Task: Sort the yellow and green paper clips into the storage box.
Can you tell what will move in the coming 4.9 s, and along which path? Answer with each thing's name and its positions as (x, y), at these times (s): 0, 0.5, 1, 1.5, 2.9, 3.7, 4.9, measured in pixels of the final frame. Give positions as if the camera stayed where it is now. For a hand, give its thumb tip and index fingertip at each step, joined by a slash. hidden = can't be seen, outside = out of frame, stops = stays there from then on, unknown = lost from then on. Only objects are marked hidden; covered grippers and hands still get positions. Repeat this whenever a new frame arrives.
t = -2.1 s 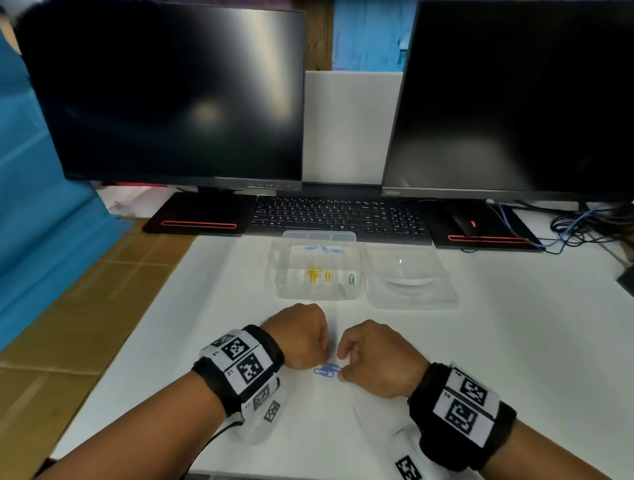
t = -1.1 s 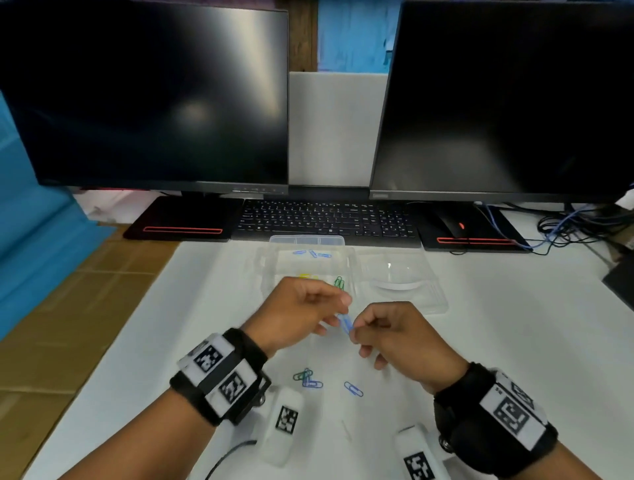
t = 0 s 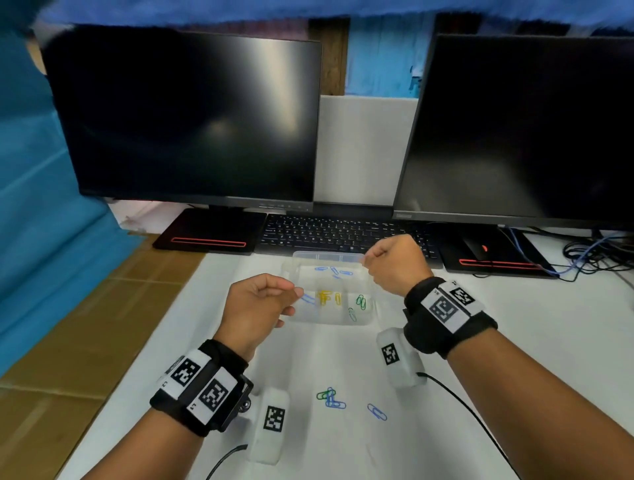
blue paper clip: (377, 412) (374, 410) (368, 428) (371, 411) hidden hidden hidden
green paper clip: (324, 395) (324, 395) (324, 395) (324, 395) (330, 393) (348, 347) (347, 340)
blue paper clip: (330, 396) (330, 396) (330, 396) (330, 396) (332, 401) (353, 348) (355, 341)
left hand: (302, 289)/(294, 289) (309, 271)/(316, 273) (312, 345)/(317, 347) (305, 353)/(312, 352) (334, 405)/(329, 383) (346, 353)/(349, 352) (338, 345)/(345, 348)
right hand: (368, 258)/(363, 268) (375, 412)/(387, 399) (378, 428)/(380, 433) (369, 439)/(374, 420) (333, 408)/(343, 387) (361, 341)/(357, 351) (358, 344)/(358, 356)

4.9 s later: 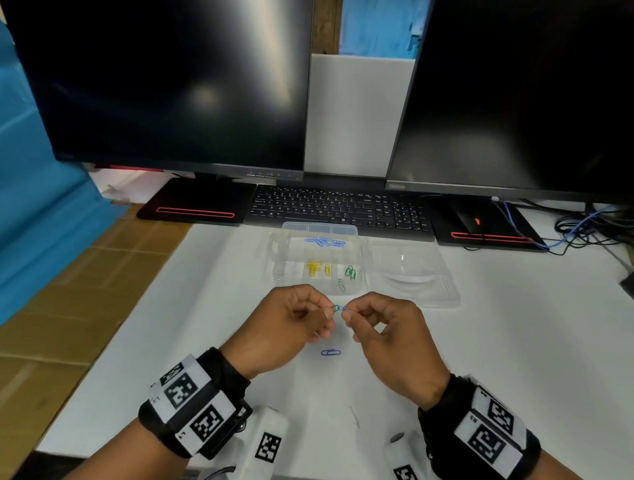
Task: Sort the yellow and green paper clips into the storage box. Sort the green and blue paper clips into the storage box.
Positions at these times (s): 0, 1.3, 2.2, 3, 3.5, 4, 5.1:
green paper clip: (335, 309) (331, 307) (330, 294) (335, 299) (330, 304) (334, 302) (339, 304)
left hand: (325, 313)/(332, 316) (330, 308)/(332, 291) (335, 299)/(335, 289) (335, 306)/(343, 287) (329, 309)/(345, 290) (330, 304)/(332, 284) (339, 312)/(352, 292)
right hand: (345, 312)/(345, 323) (340, 315)/(336, 320) (353, 305)/(342, 303) (350, 311)/(337, 311) (350, 315)/(340, 319) (349, 315)/(336, 320) (363, 314)/(355, 323)

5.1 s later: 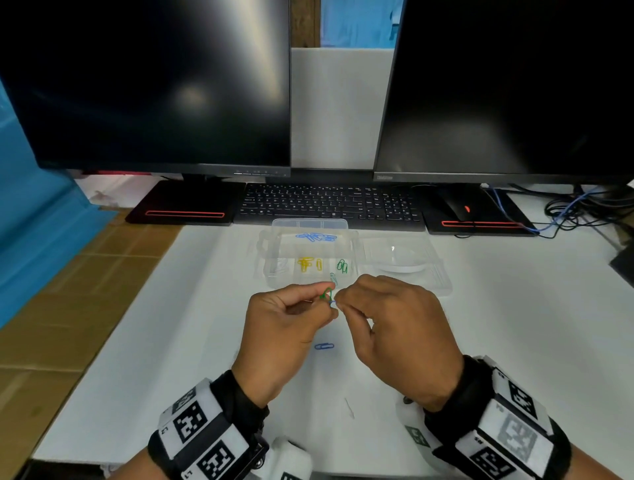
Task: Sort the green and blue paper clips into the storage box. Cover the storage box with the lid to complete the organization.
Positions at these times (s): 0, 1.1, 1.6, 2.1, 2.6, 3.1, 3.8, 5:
blue paper clip: (334, 303) (358, 308) hidden hidden hidden hidden hidden hidden
blue paper clip: (324, 345) (324, 345) (324, 347) (324, 321) (312, 286) hidden hidden hidden
clear plastic lid: (401, 262) (401, 262) (401, 262) (401, 262) (401, 262) (401, 262) hidden (319, 269)
clear plastic storage box: (310, 254) (310, 254) (310, 254) (310, 254) (308, 256) (311, 261) (317, 272) (320, 280)
left hand: (328, 305)/(339, 284) (333, 248)/(334, 253) (323, 355)/(316, 338) (317, 316)/(313, 332) (275, 233)/(264, 222) (280, 268)/(268, 255) (282, 275)/(274, 266) (272, 271)/(280, 276)
right hand: (350, 306)/(344, 315) (368, 312)/(369, 317) (332, 205)/(335, 211) (356, 289)/(362, 298) (385, 287)/(390, 273) (317, 291)/(312, 280) (310, 240)/(305, 243) (301, 297)/(310, 257)

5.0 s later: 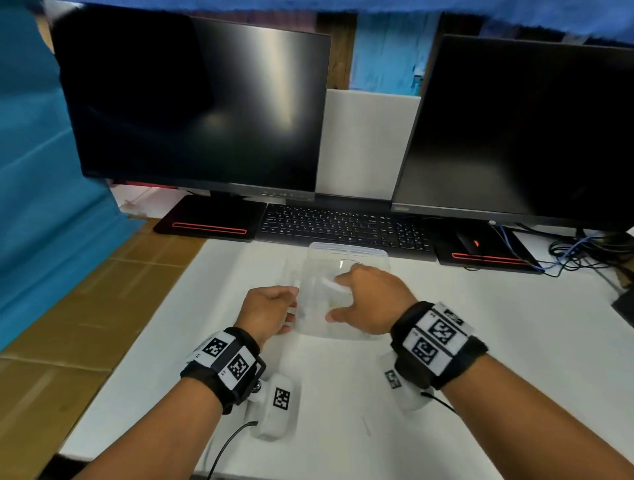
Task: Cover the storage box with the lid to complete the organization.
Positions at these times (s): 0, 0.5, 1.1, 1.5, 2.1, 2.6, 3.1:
clear plastic lid: (343, 289) (345, 291) (363, 294) (352, 291) (346, 288) (344, 288) (348, 274)
clear plastic storage box: (341, 300) (343, 298) (360, 301) (351, 300) (345, 298) (344, 298) (348, 282)
left hand: (296, 288)/(301, 294) (296, 288)/(303, 289) (377, 320)/(375, 259) (372, 324)/(370, 263) (341, 253)/(313, 242) (313, 273)/(290, 289) (308, 270)/(287, 263)
right hand: (324, 314)/(332, 277) (324, 323)/(338, 300) (407, 267)/(410, 279) (380, 274)/(395, 290) (371, 281)/(401, 283) (367, 286)/(390, 301) (375, 328)/(401, 291)

